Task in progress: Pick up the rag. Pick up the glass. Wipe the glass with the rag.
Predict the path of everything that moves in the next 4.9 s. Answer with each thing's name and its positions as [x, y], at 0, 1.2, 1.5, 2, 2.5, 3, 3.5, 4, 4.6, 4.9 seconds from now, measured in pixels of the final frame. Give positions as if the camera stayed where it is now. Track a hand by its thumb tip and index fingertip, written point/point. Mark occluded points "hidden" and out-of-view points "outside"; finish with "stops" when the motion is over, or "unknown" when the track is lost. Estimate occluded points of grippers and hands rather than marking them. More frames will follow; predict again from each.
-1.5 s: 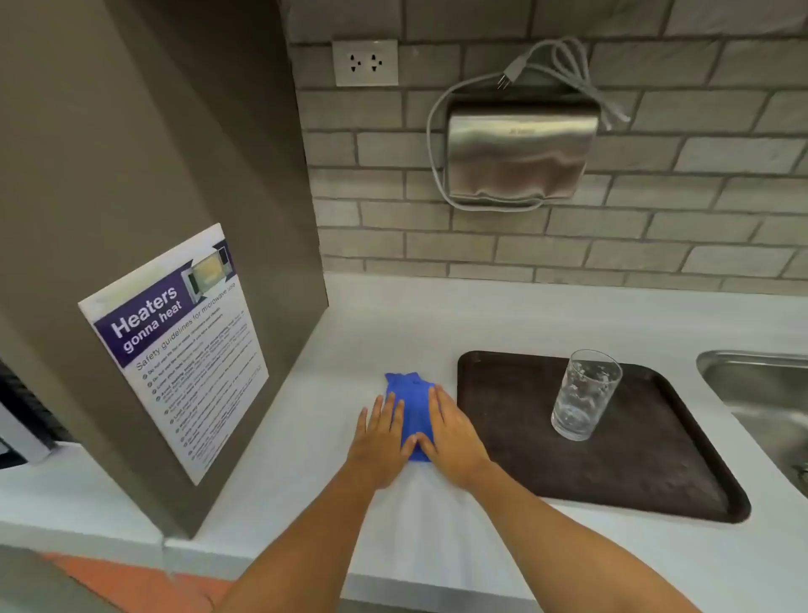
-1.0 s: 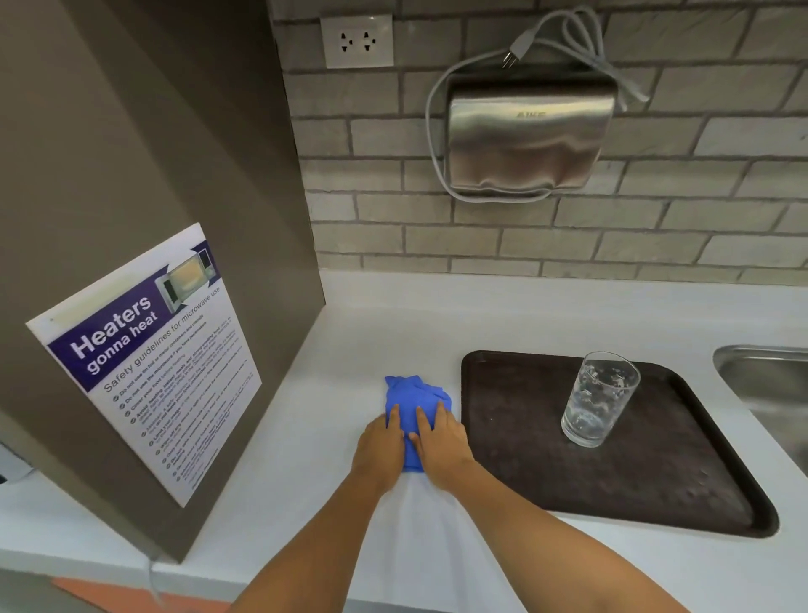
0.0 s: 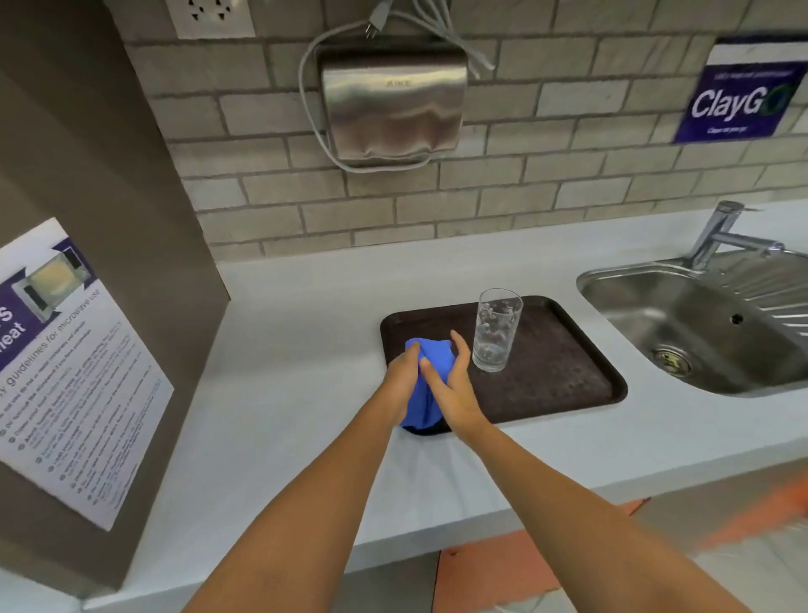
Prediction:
blue rag: [427, 382] [529, 352] [510, 343] [489, 322] [482, 317] [497, 307] [509, 310] [511, 301] [517, 304] [517, 307]
clear drinking glass: [496, 331] [496, 333] [479, 338] [462, 321] [456, 319] [464, 310] [476, 310] [479, 314] [484, 314] [487, 315]
left hand: [417, 347]/[429, 359] [510, 347]/[495, 324] [478, 325]/[493, 328] [460, 303]/[475, 311] [450, 300]/[459, 306] [467, 292]/[474, 294] [469, 286]/[479, 296] [472, 284]/[479, 288] [470, 284]/[484, 290] [487, 279]/[479, 290]
right hand: [424, 361]/[448, 333] [519, 342]/[527, 333] [511, 320]/[510, 316] [469, 306]/[465, 302] [461, 302]/[458, 283] [478, 295]/[471, 276] [502, 285]/[496, 270] [495, 286]/[488, 264] [505, 286]/[495, 268] [507, 279]/[502, 260]

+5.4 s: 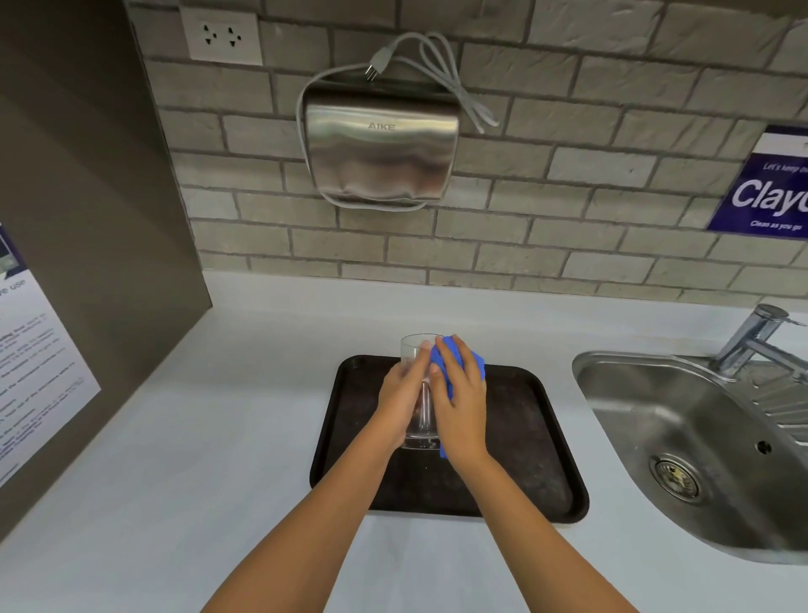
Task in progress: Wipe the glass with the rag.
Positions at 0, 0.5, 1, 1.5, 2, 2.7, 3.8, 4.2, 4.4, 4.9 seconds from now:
blue rag: [456, 382] [447, 396] [451, 410] [445, 376] [449, 378] [449, 371] [447, 378] [448, 378] [453, 367] [456, 358]
clear drinking glass: [422, 392] [420, 386] [423, 377] [414, 390] [417, 382] [427, 374] [422, 386] [426, 389] [416, 390] [421, 375]
left hand: [429, 346]/[440, 365] [426, 342]/[437, 359] [397, 330]/[411, 342] [410, 330]/[431, 355] [418, 327]/[441, 350] [406, 313]/[446, 335] [422, 341]/[440, 350] [410, 341]/[411, 346] [437, 352]/[442, 358] [409, 325]/[441, 340]
right hand: [434, 365]/[438, 335] [445, 356]/[442, 337] [451, 359]/[447, 343] [421, 375]/[427, 338] [412, 380]/[404, 344] [450, 325]/[441, 311] [451, 334]/[445, 325] [445, 342]/[451, 319] [428, 357]/[435, 326] [433, 345]/[433, 318]

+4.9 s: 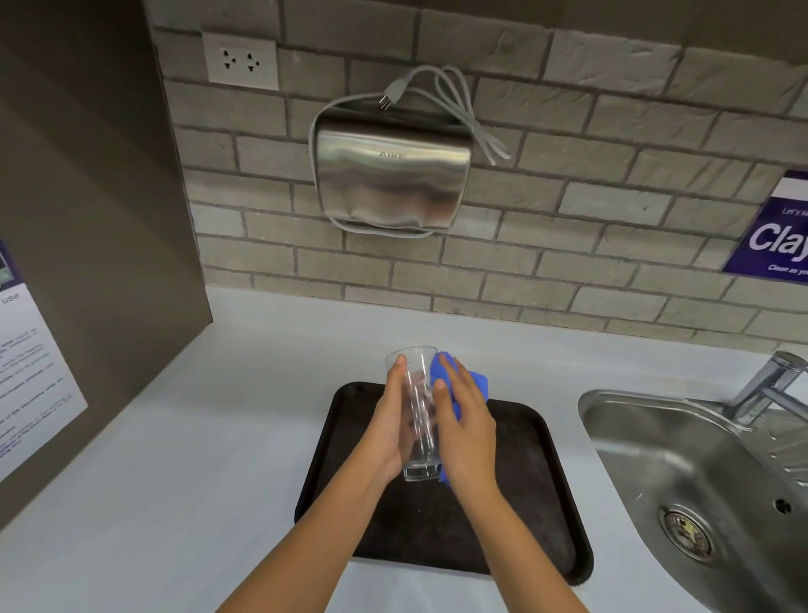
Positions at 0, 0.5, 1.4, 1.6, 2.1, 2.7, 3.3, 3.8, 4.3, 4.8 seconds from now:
blue rag: [456, 399] [461, 407] [454, 453] [458, 445] [473, 414] [470, 425] [455, 433] [457, 417] [456, 404] [449, 400]
clear drinking glass: [418, 413] [426, 412] [431, 404] [432, 408] [436, 410] [434, 400] [428, 407] [434, 409] [421, 422] [415, 413]
left hand: [408, 359]/[441, 375] [417, 360]/[442, 379] [415, 374]/[439, 388] [426, 377]/[416, 362] [426, 383]/[446, 385] [427, 375]/[441, 380] [415, 378]/[425, 382] [424, 375]/[444, 388] [425, 377]/[437, 385] [409, 371]/[436, 384]
right hand: [432, 385]/[434, 355] [433, 412]/[437, 375] [462, 405]/[462, 381] [454, 410]/[459, 379] [438, 404]/[455, 369] [442, 419]/[452, 384] [453, 383]/[452, 371] [466, 370]/[454, 368] [426, 399]/[439, 366] [420, 396]/[429, 362]

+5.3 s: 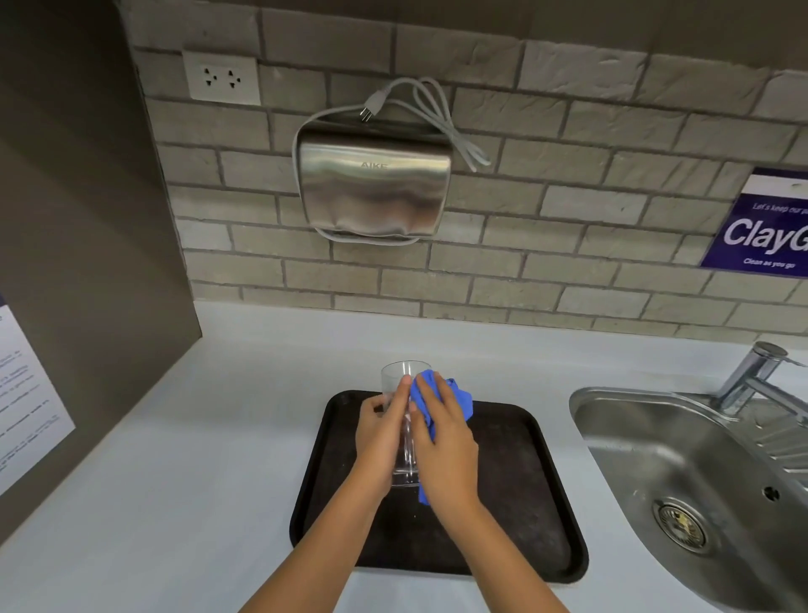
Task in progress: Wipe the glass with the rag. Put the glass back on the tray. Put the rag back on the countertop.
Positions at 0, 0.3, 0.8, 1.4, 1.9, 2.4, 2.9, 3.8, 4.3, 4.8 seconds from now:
blue rag: [438, 416] [448, 424] [445, 432] [444, 457] [443, 477] [453, 495] [444, 491] [257, 480] [251, 472] [262, 471]
clear drinking glass: [407, 423] [422, 429] [418, 423] [433, 404] [427, 397] [431, 400] [440, 417] stops
left hand: [410, 380]/[408, 403] [407, 384]/[434, 401] [415, 381]/[434, 394] [412, 367]/[407, 364] [441, 379]/[405, 356] [447, 392]/[410, 362] [455, 429]/[433, 391] [255, 446]/[259, 444] [231, 442]/[238, 445] [244, 444]/[256, 407]
right hand: [412, 405]/[421, 373] [440, 378]/[442, 356] [442, 387]/[438, 372] [446, 397]/[422, 409] [437, 409]/[420, 421] [455, 442]/[430, 446] [443, 440]/[438, 427] [289, 460]/[286, 419] [278, 456]/[267, 433] [279, 456]/[278, 422]

